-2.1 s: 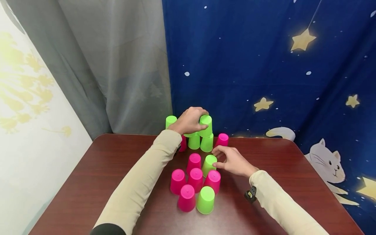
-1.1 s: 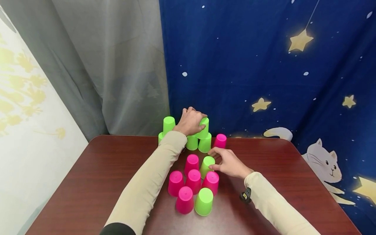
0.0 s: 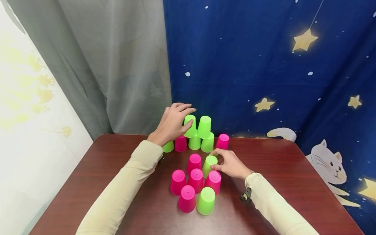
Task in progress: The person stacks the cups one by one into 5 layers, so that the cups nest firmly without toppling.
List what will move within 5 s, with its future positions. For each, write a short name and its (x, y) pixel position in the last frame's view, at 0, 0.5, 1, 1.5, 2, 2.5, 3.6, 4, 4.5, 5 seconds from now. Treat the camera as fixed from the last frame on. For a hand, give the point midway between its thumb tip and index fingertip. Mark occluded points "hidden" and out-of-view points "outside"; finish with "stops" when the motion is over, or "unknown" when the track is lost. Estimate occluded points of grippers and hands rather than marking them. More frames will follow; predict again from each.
green plastic cup: (210, 165) (211, 163) (213, 157) (218, 149) (221, 134) (219, 130) stops
pink plastic cup: (178, 182) (178, 182) (178, 182) (179, 181) (178, 181) (178, 182) (178, 181) (176, 180) (173, 167) (176, 148)
left hand: (190, 116) (170, 156) (169, 174) (176, 177) (176, 177) (176, 177) (175, 178) (173, 175) (170, 163) (172, 143)
right hand: (206, 162) (209, 158) (210, 152) (215, 143) (219, 127) (218, 123) (217, 122) (219, 121) (225, 123) (215, 149)

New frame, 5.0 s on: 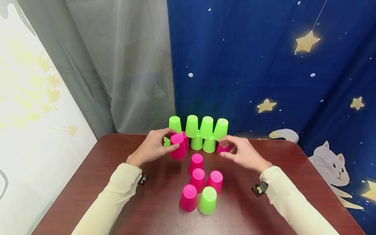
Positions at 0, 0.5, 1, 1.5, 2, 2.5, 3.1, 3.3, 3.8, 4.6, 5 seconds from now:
pink plastic cup: (178, 147) (179, 124) (182, 112) stops
pink plastic cup: (215, 181) (215, 181) (216, 181) (215, 181) (215, 181) (215, 181) (215, 179) (215, 178) (213, 167) (212, 143) (212, 128)
left hand: (174, 142) (176, 118) (178, 105) (179, 102) (181, 101) (180, 102) (170, 116) (172, 131) (185, 181) (188, 194) (188, 193)
right hand: (217, 149) (207, 173) (208, 177) (211, 179) (212, 179) (212, 178) (212, 175) (212, 173) (210, 162) (209, 138) (209, 123)

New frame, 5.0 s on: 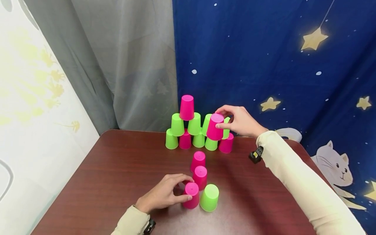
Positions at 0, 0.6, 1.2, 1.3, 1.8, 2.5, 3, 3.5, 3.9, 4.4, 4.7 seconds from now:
pink plastic cup: (216, 127) (212, 113) (206, 107) (206, 106) (204, 106) (204, 107) (210, 107) stops
pink plastic cup: (191, 195) (191, 195) (191, 195) (191, 195) (191, 195) (190, 194) (188, 193) (186, 182) (188, 157) (202, 134) (215, 121)
left hand: (190, 191) (190, 191) (190, 191) (190, 191) (190, 191) (188, 189) (186, 189) (184, 178) (185, 153) (199, 128) (215, 114)
right hand: (212, 121) (209, 105) (203, 99) (202, 99) (201, 100) (202, 99) (214, 99) (224, 114) (222, 137) (212, 174) (208, 193)

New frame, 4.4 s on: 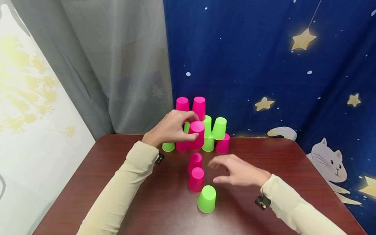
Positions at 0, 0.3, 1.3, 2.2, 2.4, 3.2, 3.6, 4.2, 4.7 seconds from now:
pink plastic cup: (196, 135) (209, 122) (217, 110) stops
green plastic cup: (207, 199) (207, 199) (207, 199) (207, 198) (206, 197) (206, 194) (209, 187) (213, 166) (214, 147)
left hand: (194, 129) (208, 115) (216, 102) (215, 102) (213, 101) (178, 164) (190, 175) (196, 175) (192, 178)
right hand: (207, 175) (204, 193) (204, 196) (203, 195) (203, 193) (203, 189) (205, 181) (209, 160) (210, 140)

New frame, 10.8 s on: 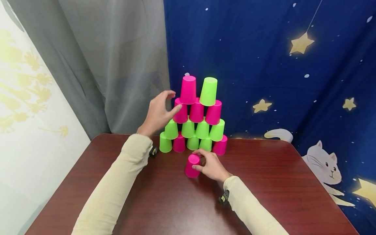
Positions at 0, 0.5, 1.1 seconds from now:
pink plastic cup: (193, 166) (195, 163) (198, 149)
left hand: (174, 100) (171, 145) (177, 174)
right hand: (189, 161) (190, 157) (194, 144)

